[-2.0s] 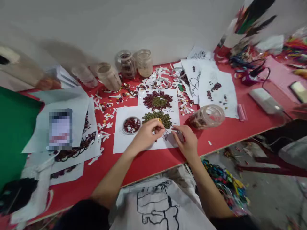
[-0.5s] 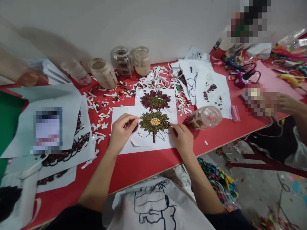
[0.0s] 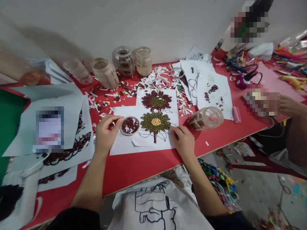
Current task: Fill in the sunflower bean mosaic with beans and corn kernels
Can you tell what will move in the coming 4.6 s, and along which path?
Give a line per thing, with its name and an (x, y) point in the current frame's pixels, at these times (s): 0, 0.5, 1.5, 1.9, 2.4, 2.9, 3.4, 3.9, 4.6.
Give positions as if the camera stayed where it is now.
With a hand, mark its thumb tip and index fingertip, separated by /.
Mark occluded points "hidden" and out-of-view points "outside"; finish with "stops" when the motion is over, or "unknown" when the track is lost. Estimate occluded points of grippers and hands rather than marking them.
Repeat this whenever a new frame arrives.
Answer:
left hand: (121, 119)/(124, 119) (121, 119)/(124, 120) (122, 119)/(124, 120) (124, 121)/(127, 121) (123, 123)/(127, 123) (123, 122)/(126, 122) (127, 119)/(127, 122) (131, 117)/(131, 121) (146, 114)/(146, 117)

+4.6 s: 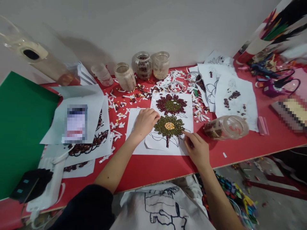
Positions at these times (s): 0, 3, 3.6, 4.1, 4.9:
round lid of red beans: hidden (146, 128) (143, 125) (141, 126) (139, 127)
left hand: (159, 117)/(159, 119) (146, 133)/(145, 126) (147, 130)/(144, 119) (145, 129)/(144, 121) (143, 131)/(142, 123)
right hand: (185, 138)/(181, 133) (219, 141)/(213, 136) (177, 139)/(172, 135) (176, 158)/(168, 149) (179, 158)/(170, 153)

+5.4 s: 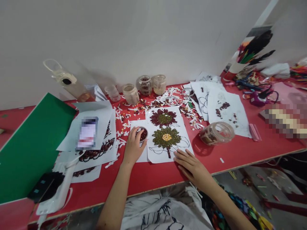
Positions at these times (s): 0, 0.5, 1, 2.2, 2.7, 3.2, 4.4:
left hand: (145, 138)/(144, 130) (145, 138)/(144, 130) (147, 122)/(151, 121) (147, 123)/(148, 125) (145, 117)/(149, 118) (146, 118)/(155, 115) (151, 115)/(150, 112)
right hand: (179, 165)/(171, 159) (187, 163)/(182, 156) (192, 154)/(193, 148) (192, 154)/(192, 149) (192, 153)/(191, 148) (187, 146)/(188, 140) (177, 125)/(178, 123)

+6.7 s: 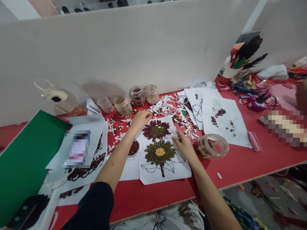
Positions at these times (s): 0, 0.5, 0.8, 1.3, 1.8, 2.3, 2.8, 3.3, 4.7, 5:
left hand: (152, 117)/(151, 113) (154, 117)/(153, 112) (165, 121)/(164, 116) (171, 123)/(170, 119) unknown

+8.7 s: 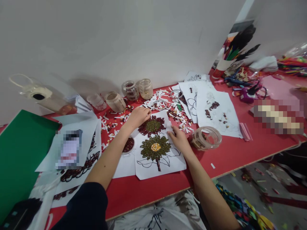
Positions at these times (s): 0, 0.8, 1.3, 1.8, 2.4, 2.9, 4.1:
left hand: (150, 114)/(149, 115) (141, 138)/(145, 139) (138, 142)/(142, 142) (140, 142)/(143, 141) (139, 142)/(143, 141) (138, 142)/(142, 141) (139, 138)/(141, 139)

